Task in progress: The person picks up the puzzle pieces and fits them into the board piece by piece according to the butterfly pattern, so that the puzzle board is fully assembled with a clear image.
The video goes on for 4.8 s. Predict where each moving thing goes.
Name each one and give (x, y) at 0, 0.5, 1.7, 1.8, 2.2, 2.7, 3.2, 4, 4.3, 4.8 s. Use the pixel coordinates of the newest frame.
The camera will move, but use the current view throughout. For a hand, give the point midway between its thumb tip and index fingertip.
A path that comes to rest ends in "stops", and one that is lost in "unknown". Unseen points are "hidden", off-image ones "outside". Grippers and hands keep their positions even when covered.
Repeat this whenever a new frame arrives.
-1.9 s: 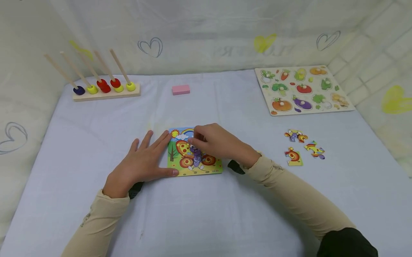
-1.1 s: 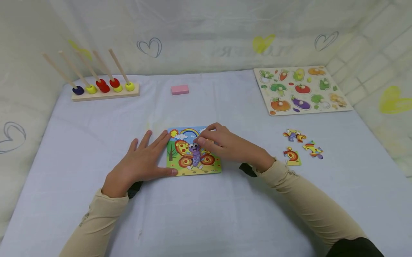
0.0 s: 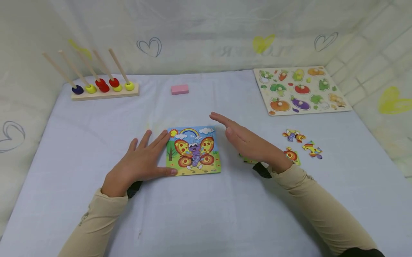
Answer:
right hand: (222, 121) (250, 115) (307, 118) (307, 121) (304, 132) (304, 143) (312, 148) (319, 149) stops

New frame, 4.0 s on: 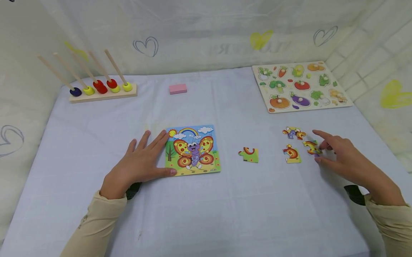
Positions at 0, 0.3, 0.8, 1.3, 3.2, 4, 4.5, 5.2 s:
yellow spotted wing puzzle piece: (312, 147) (313, 147) (315, 147) (317, 147) (325, 153) (305, 153) (283, 154) (268, 153)
right hand: (320, 146) (320, 147) (321, 148) (324, 150) (334, 151) (320, 150) (298, 151) (283, 151)

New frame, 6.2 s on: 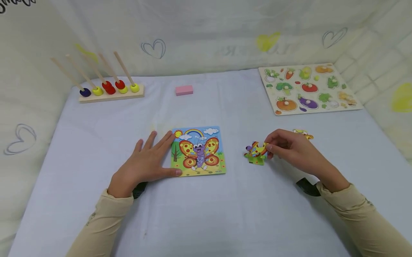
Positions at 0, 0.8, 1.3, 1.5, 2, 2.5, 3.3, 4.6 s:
yellow spotted wing puzzle piece: (257, 150) (246, 150) (237, 151) (235, 150) (231, 147) (225, 145) (214, 147) (212, 148)
right hand: (272, 148) (260, 147) (251, 147) (248, 147) (242, 143) (235, 140) (223, 141) (221, 145)

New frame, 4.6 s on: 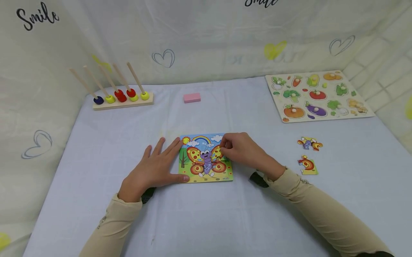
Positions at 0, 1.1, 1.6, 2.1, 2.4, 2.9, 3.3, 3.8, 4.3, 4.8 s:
right hand: (228, 150) (229, 149) (250, 143) (278, 139) (285, 144) (278, 154) (273, 161) (271, 163) stops

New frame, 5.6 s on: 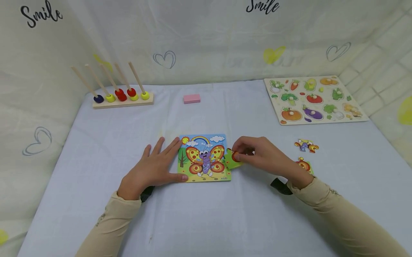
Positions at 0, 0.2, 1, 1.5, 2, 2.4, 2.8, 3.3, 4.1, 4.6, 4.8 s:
green corner puzzle piece: (233, 159) (224, 159) (200, 163) (190, 167) (188, 168) stops
right hand: (239, 157) (232, 157) (208, 161) (199, 164) (197, 166) stops

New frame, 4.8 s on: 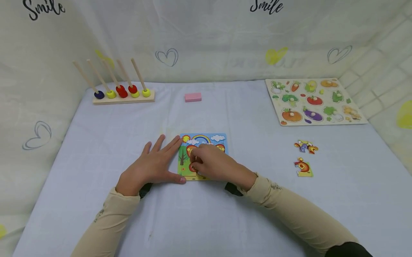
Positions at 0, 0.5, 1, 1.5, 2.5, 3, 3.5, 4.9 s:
right hand: (198, 166) (197, 165) (204, 164) (243, 152) (310, 138) (315, 142) (317, 147) (317, 140)

